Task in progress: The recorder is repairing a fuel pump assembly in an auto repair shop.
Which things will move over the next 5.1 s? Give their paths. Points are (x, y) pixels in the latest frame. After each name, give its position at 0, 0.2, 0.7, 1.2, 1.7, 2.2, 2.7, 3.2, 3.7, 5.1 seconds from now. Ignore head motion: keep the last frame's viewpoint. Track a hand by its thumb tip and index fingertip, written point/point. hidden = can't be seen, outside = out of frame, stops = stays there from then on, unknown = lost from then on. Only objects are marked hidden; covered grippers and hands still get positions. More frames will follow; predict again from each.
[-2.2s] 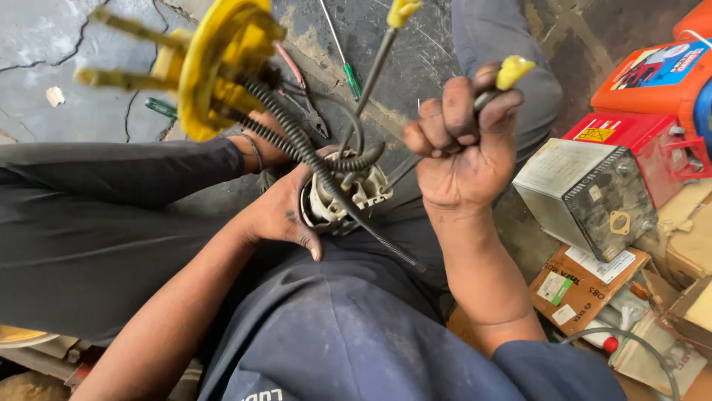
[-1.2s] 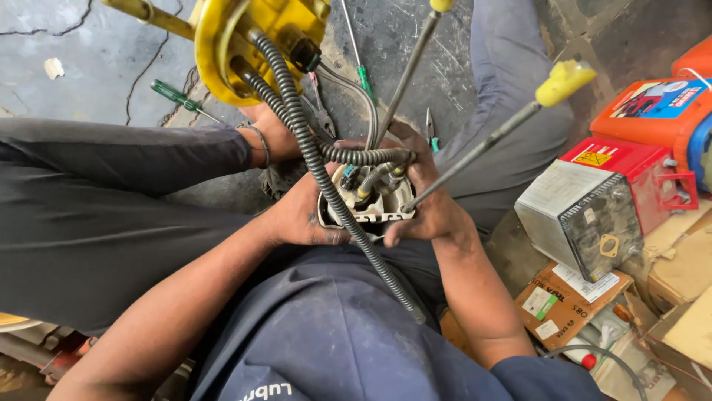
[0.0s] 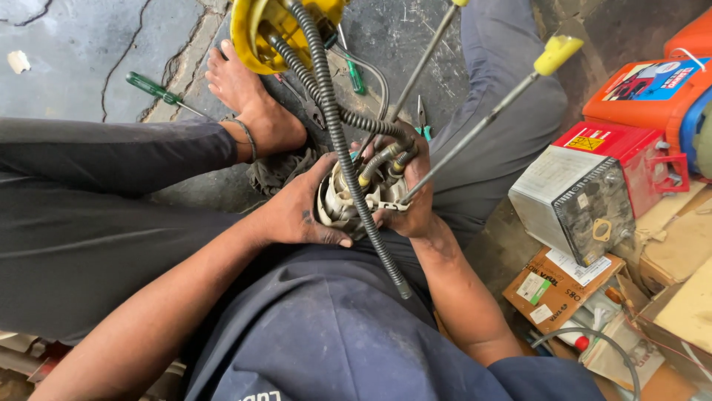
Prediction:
fuel pump assembly with yellow flange, hoses and rods: (362, 173) (366, 188) (363, 251) (360, 228) (368, 214) (347, 198) (346, 179) (348, 169) (342, 167) (342, 165)
off-white plastic reservoir cup: (354, 217) (364, 223) (362, 267) (355, 242) (364, 233) (350, 226) (345, 222) stops
left hand: (349, 247)/(353, 152) (349, 256)/(361, 161) (342, 271)/(363, 194) (343, 264)/(357, 198) (348, 263)/(355, 184) (335, 258)/(344, 173) (343, 241)/(347, 163) (325, 183)/(344, 148) (329, 184)/(344, 149) (340, 187)/(348, 159)
right hand: (376, 218)/(395, 126) (382, 249)/(397, 154) (383, 299)/(390, 220) (397, 296)/(380, 189) (373, 256)/(383, 159) (401, 253)/(364, 145) (381, 242)/(370, 132) (376, 217)/(361, 145) (370, 205)/(342, 130) (368, 218)/(351, 158)

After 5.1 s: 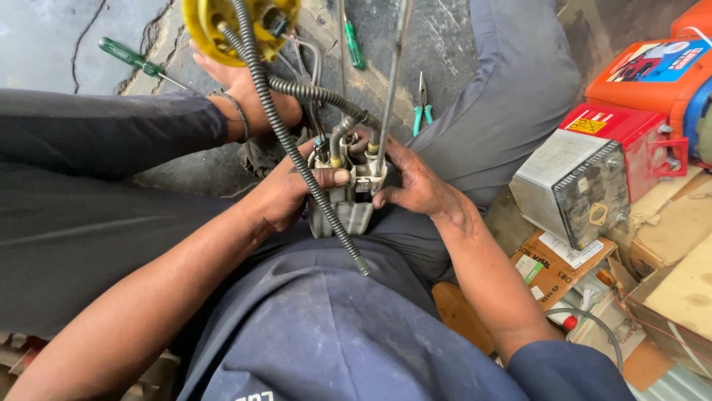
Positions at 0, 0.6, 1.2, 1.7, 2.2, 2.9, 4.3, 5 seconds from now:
fuel pump assembly with yellow flange, hoses and rods: (345, 150) (324, 138) (336, 147) (334, 143) (313, 116) (261, 110) (340, 164) (348, 172)
off-white plastic reservoir cup: (342, 214) (336, 218) (336, 222) (336, 220) (345, 193) (319, 146) (362, 145) (369, 155)
left hand: (344, 176)/(351, 144) (294, 127)/(338, 116) (319, 150)/(342, 139) (320, 149)/(339, 133) (321, 162)/(306, 94) (216, 98)/(216, 49) (331, 183)/(273, 98) (324, 221)/(317, 96)
right hand: (372, 209)/(355, 143) (335, 221)/(354, 128) (328, 207)/(358, 170) (339, 230)/(357, 153) (340, 224)/(359, 135) (374, 137)/(341, 104) (396, 139)/(378, 129) (394, 151)/(383, 134)

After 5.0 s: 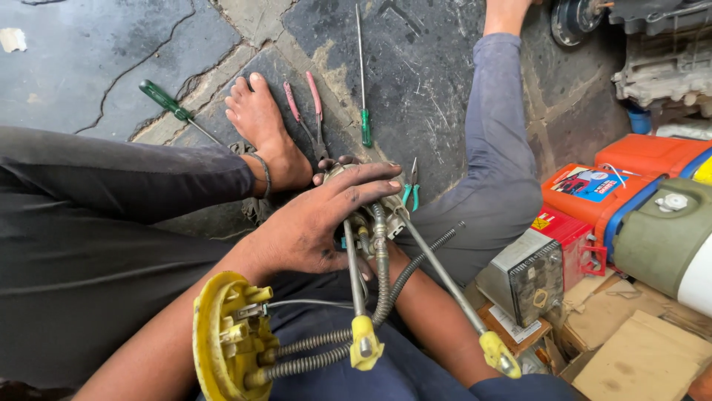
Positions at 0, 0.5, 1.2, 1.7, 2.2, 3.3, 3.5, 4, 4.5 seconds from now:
fuel pump assembly with yellow flange, hoses and rods: (365, 228) (363, 227) (357, 215) (293, 134) (293, 140) (299, 150) (302, 154) (303, 155) (312, 163)
off-white plastic reservoir cup: (386, 217) (383, 218) (380, 209) (330, 185) (331, 186) (328, 199) (330, 203) (331, 202) (353, 200)
left hand: (369, 274)/(399, 184) (370, 265)/(396, 187) (371, 245)/(385, 164) (309, 145)/(309, 100) (311, 151)/(311, 103) (306, 147)/(310, 115) (305, 149)/(311, 121) (303, 151)/(304, 127) (325, 180)/(324, 139)
right hand: (392, 212)/(382, 195) (380, 213)/(375, 192) (338, 206)/(344, 178) (367, 178)/(339, 163) (355, 188)/(343, 168) (366, 189)/(330, 175) (368, 196)/(331, 175) (369, 192)/(333, 179) (377, 209)/(357, 168)

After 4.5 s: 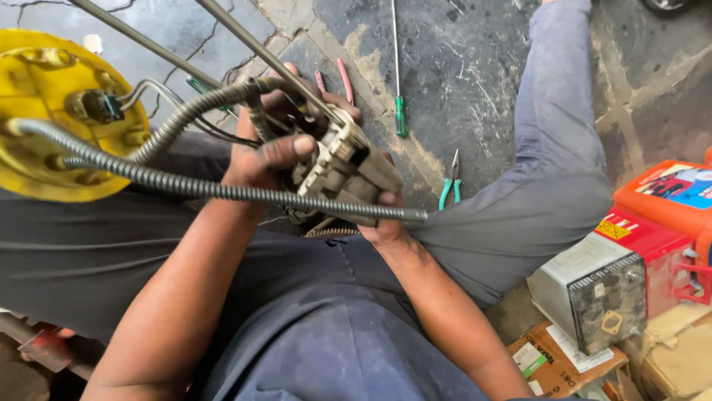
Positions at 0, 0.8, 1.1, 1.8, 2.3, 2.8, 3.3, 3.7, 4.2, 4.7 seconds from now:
fuel pump assembly with yellow flange, hoses and rods: (311, 139) (338, 180) (324, 168) (324, 147) (308, 114) (315, 81) (308, 80) (312, 80) (275, 53) (247, 54)
off-white plastic reservoir cup: (365, 184) (379, 195) (374, 191) (362, 173) (367, 154) (380, 150) (373, 148) (372, 148) (389, 152) (409, 139)
left hand: (307, 148)/(312, 108) (366, 198)/(369, 144) (337, 187)/(364, 139) (351, 196)/(341, 72) (344, 143)/(282, 77) (327, 75)/(301, 43) (304, 92)/(293, 26) (302, 98)/(288, 27) (246, 62)/outside (203, 61)/outside
right hand: (389, 193)/(372, 151) (420, 174)/(373, 146) (411, 170)/(357, 145) (400, 154)/(350, 134) (406, 165)/(386, 130) (362, 188)/(405, 150) (408, 203)/(443, 112) (383, 192)/(401, 123) (389, 196)/(419, 129) (425, 181)/(427, 122)

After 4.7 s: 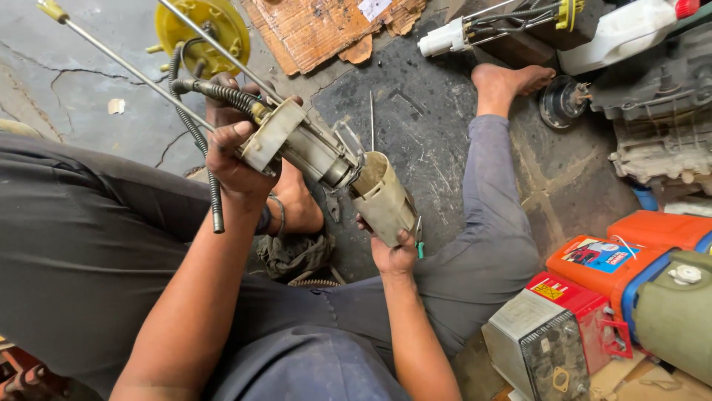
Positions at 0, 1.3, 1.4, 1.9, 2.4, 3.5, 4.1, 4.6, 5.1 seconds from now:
fuel pump assembly with yellow flange, hoses and rods: (273, 128) (313, 152) (313, 152) (315, 145) (328, 140) (325, 139) (322, 138) (330, 146) (327, 146)
off-white plastic reservoir cup: (384, 200) (372, 211) (368, 210) (368, 206) (381, 201) (396, 191) stops
left hand: (242, 130)/(229, 79) (302, 160)/(282, 110) (302, 153)/(278, 106) (303, 136)/(275, 98) (330, 148)/(318, 86) (317, 124)/(318, 102) (314, 118)/(317, 103) (322, 133)/(321, 116) (324, 134)/(322, 112)
right hand: (397, 233)/(397, 189) (404, 228)/(363, 196) (400, 229)/(360, 197) (394, 229)/(379, 186) (438, 213)/(377, 187) (417, 221)/(409, 188) (387, 218)/(428, 181) (390, 221)/(442, 181) (386, 219)/(437, 179)

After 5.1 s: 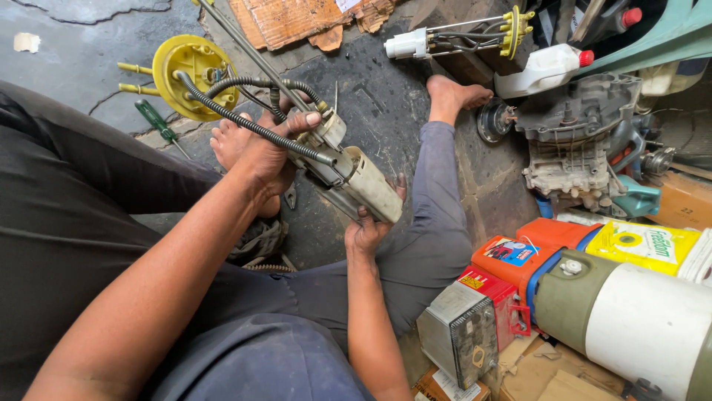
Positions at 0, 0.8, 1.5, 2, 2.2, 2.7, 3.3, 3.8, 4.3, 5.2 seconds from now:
fuel pump assembly with yellow flange, hoses and rods: (314, 131) (314, 126) (311, 134) (318, 138) (320, 135) (307, 126) (311, 134) (319, 131) (332, 129) (338, 138)
off-white plastic reservoir cup: (365, 189) (376, 188) (399, 223) (386, 197) (385, 193) (375, 191) (371, 194) (367, 187) (358, 191) (349, 202)
left hand: (316, 118)/(309, 97) (300, 117)/(290, 86) (260, 126)/(317, 80) (294, 136)/(315, 83) (304, 133)/(313, 85) (287, 116)/(303, 83) (292, 120)/(295, 94) (307, 116)/(306, 95) (315, 132)/(315, 90) (336, 162)/(332, 109)
right hand: (359, 210)/(404, 177) (379, 207)/(410, 180) (418, 231)/(412, 180) (397, 218)/(414, 182) (387, 221)/(417, 182) (371, 218)/(410, 185) (353, 214)/(394, 185) (372, 202)/(389, 174) (378, 200)/(363, 179) (376, 208)/(353, 184)

